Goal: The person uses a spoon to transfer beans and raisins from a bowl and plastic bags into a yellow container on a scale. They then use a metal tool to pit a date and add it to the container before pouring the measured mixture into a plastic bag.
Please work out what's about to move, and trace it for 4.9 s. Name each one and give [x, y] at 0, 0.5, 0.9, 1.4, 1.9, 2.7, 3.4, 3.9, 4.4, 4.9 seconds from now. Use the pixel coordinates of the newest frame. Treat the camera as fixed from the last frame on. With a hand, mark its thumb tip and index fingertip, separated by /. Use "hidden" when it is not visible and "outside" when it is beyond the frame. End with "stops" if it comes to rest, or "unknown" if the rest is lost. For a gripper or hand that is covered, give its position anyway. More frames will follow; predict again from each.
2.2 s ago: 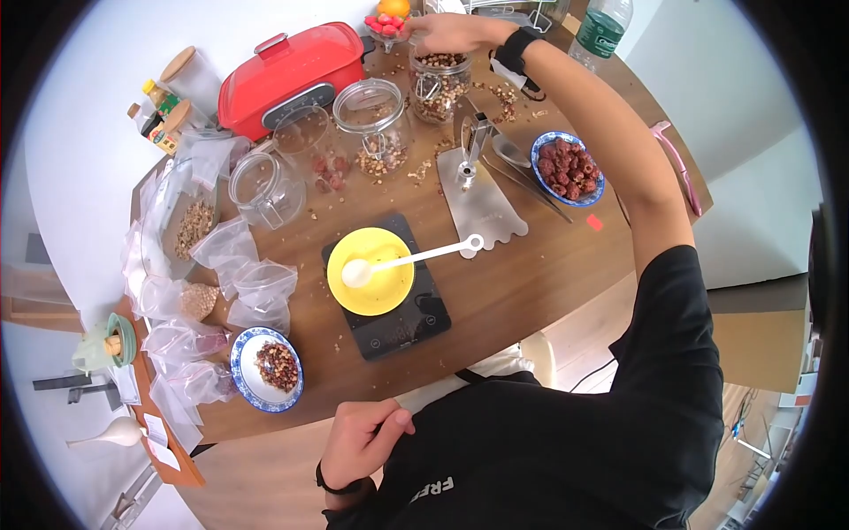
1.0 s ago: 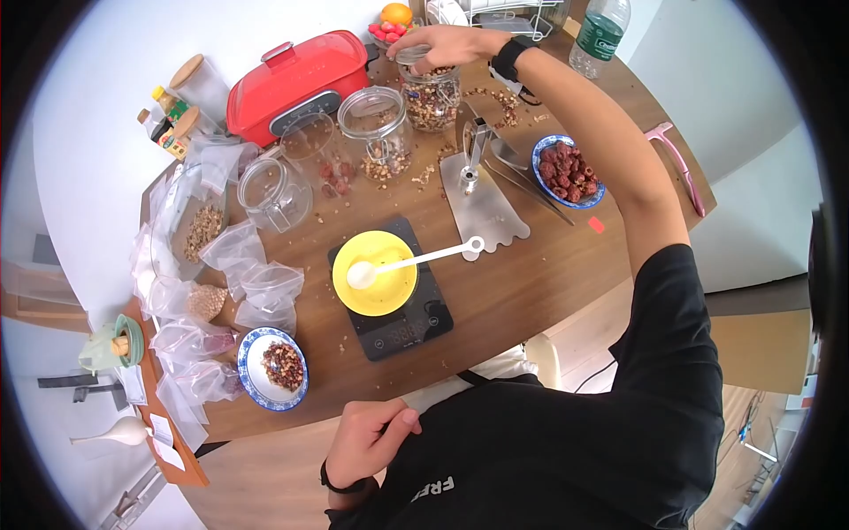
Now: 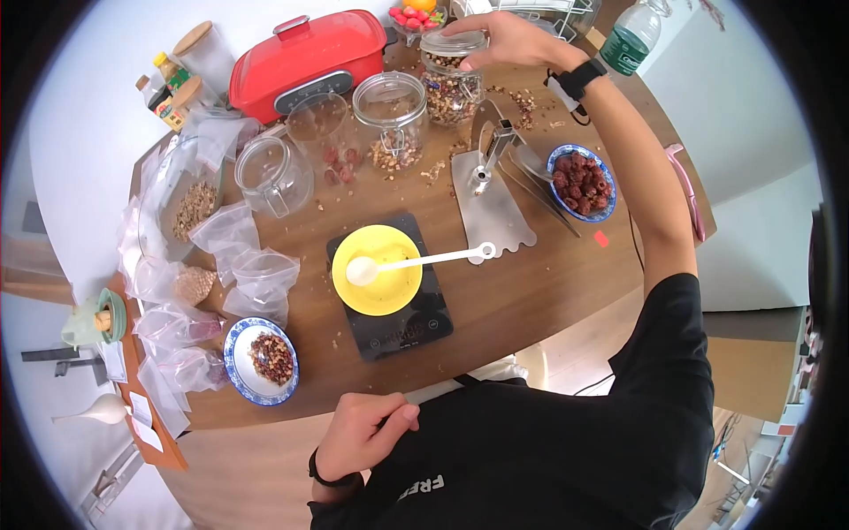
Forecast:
dried red date: hidden hidden hidden hidden hidden [557, 240] [487, 176] [481, 172] stops
left hand: [416, 410]/[410, 424] [384, 378]/[382, 389] [310, 413]/[316, 419] [337, 400]/[342, 425] [466, 370]/[478, 374] [558, 251]/[551, 230] [491, 183]/[483, 175] [484, 177]/[478, 170] stops
right hand: [463, 65]/[447, 32] [698, 164]/[689, 153] [523, 321]/[516, 334] [550, 274]/[543, 290] [613, 188]/[617, 177] [558, 246]/[559, 237] [565, 168]/[566, 158] [521, 140]/[525, 105] [503, 170]/[517, 130] [498, 195]/[519, 144]

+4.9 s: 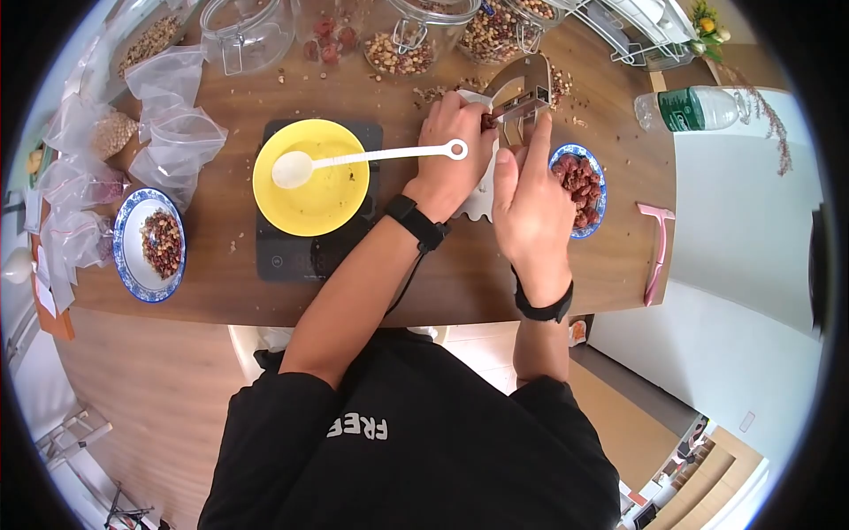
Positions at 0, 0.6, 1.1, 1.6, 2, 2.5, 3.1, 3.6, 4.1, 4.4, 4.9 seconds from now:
dried red date: [488, 121] [486, 119] [488, 120] [488, 119] [481, 119] [484, 131] [500, 181] [502, 256] [293, 200] [291, 163] [291, 190]
left hand: [486, 132]/[485, 116] [490, 133]/[488, 120] [489, 128]/[487, 115] [491, 130]/[487, 118] [491, 129]/[488, 116] [495, 143]/[486, 131] [507, 195]/[498, 188] [503, 277]/[495, 263] [303, 233]/[301, 206] [293, 195]/[290, 174] [143, 277]/[143, 260]
right hand: [498, 158]/[552, 121] [492, 160]/[540, 124] [545, 148]/[592, 113] [518, 177]/[538, 136] [551, 160]/[575, 127] [550, 254]/[561, 242] [524, 241]/[529, 247] [516, 240]/[524, 246] [497, 273]/[499, 272] [476, 287]/[479, 285] [465, 322]/[464, 318]

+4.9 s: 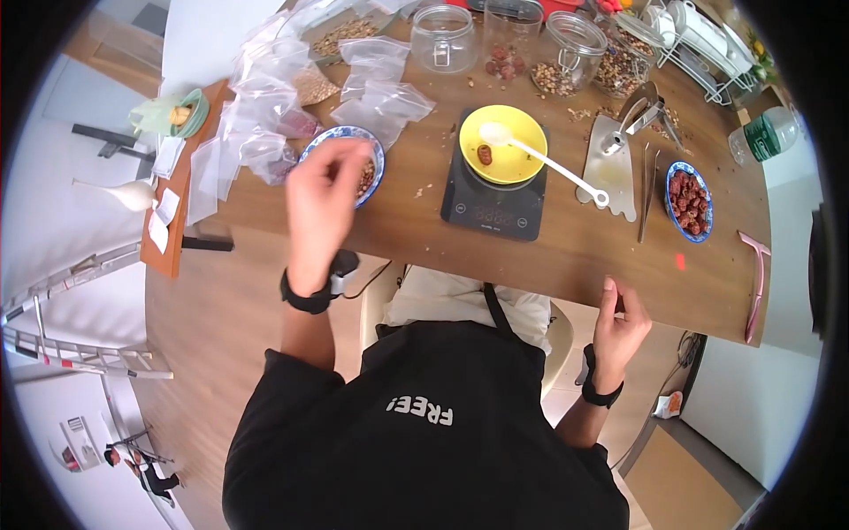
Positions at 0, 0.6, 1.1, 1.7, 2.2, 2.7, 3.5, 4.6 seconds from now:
white long-handled plastic spoon: [547, 160] [547, 160] [548, 164] [566, 153] [497, 166] [477, 181] [511, 185] [575, 159]
blue-and-white bowl of mixed beans: [348, 167] [342, 175] [341, 174] [339, 169] [348, 169] [396, 183] [416, 184] [415, 191]
left hand: [367, 151]/[367, 145] [309, 178]/[308, 179] [307, 169]/[317, 176] [278, 152]/[275, 157] [312, 176]/[318, 173] [355, 175]/[365, 174] [370, 171]/[383, 171] [371, 176]/[383, 179]
right hand: [610, 281]/[608, 282] [598, 226]/[607, 205] [589, 171]/[579, 160] [593, 171]/[589, 159] [539, 191]/[529, 167] [484, 183]/[479, 177] [565, 148]/[541, 159] [615, 192]/[607, 175]

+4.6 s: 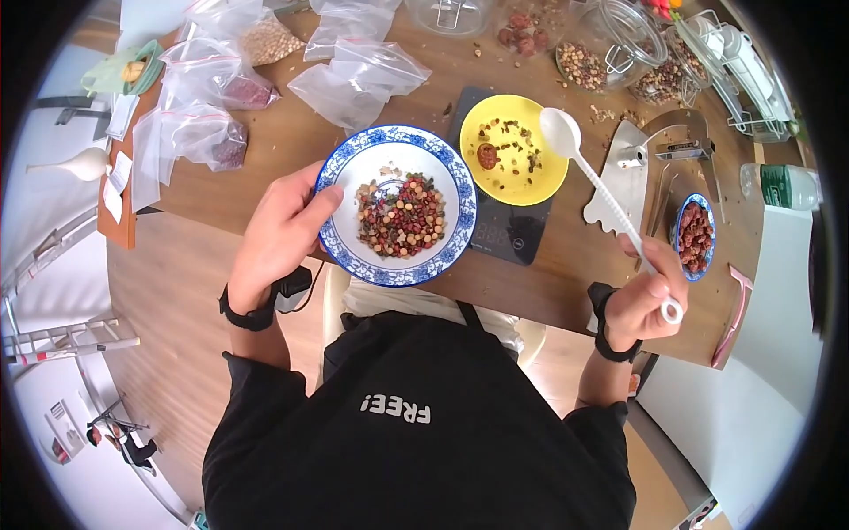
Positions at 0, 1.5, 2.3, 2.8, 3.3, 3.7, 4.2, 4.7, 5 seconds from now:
white long-handled plastic spoon: [606, 199] [603, 206] [464, 246] [482, 247] [584, 210] [572, 170] [559, 156] stops
blue-and-white bowl of mixed beans: [395, 205] [400, 217] [383, 215] [342, 200] [285, 179] [291, 177] stops
left hand: [336, 185]/[352, 183] [344, 200]/[360, 193] [327, 198]/[346, 188] [290, 197]/[306, 188] [243, 193]/[258, 189] [248, 192]/[263, 187] [253, 180]/[268, 178] [276, 79]/[277, 85] [353, 49]/[370, 41]
right hand: [654, 283]/[644, 244] [647, 265]/[637, 235] [499, 307]/[503, 278] [499, 340]/[511, 307] [605, 256]/[606, 236] [625, 193]/[607, 177] [613, 182]/[575, 179] [618, 228]/[580, 244] [621, 227]/[585, 237]

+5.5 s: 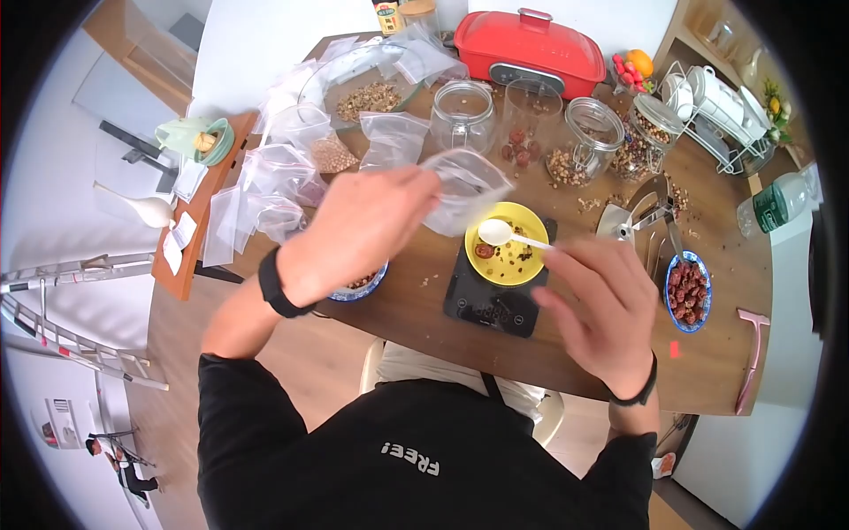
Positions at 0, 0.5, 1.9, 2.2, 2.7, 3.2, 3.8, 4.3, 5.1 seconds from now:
clear plastic zip bag: [460, 188] [484, 236] [504, 184] [500, 184] [472, 172] [457, 174] [466, 173] [477, 165] [469, 175]
left hand: [424, 200]/[421, 190] [457, 256]/[453, 246] [415, 197]/[438, 205] [431, 221]/[445, 235] [379, 199]/[396, 203] [370, 194]/[386, 185] [394, 210]/[408, 189] [418, 208]/[427, 184] [404, 176]/[426, 176]
right hand: [541, 291]/[551, 265] [480, 274]/[498, 258] [581, 193]/[564, 203] [574, 196]/[563, 201] [551, 197]/[547, 209] [544, 183]/[540, 173] [546, 183]/[547, 208] [551, 181]/[552, 211] [550, 190]/[550, 204]

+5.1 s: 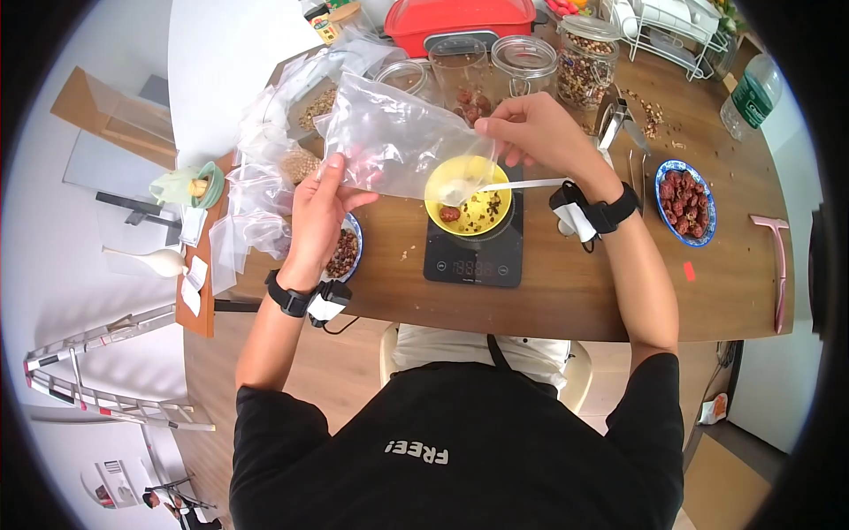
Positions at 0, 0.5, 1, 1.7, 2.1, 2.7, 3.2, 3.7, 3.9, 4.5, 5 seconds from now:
clear plastic zip bag: [405, 139] [420, 114] [427, 105] [436, 107] [427, 100] [430, 130] [421, 129] [417, 123] [411, 133] [367, 124] [383, 145]
left hand: [336, 155]/[363, 151] [388, 151]/[388, 121] [436, 187]/[436, 193] [433, 153]/[411, 117] [428, 154]/[417, 120] [360, 110]/[385, 100] [364, 118]/[380, 121] [357, 155]/[362, 157] [351, 164]/[353, 169] [317, 167]/[318, 171] [325, 172]/[325, 175]
right hand: [478, 124]/[491, 141] [464, 144]/[495, 161] [473, 145]/[513, 160] [479, 148]/[518, 158] [471, 148]/[514, 154] [485, 178]/[513, 169] [483, 169]/[514, 163] [476, 121]/[492, 103] [472, 126]/[477, 84] [454, 138]/[456, 119] [458, 174]/[470, 177]

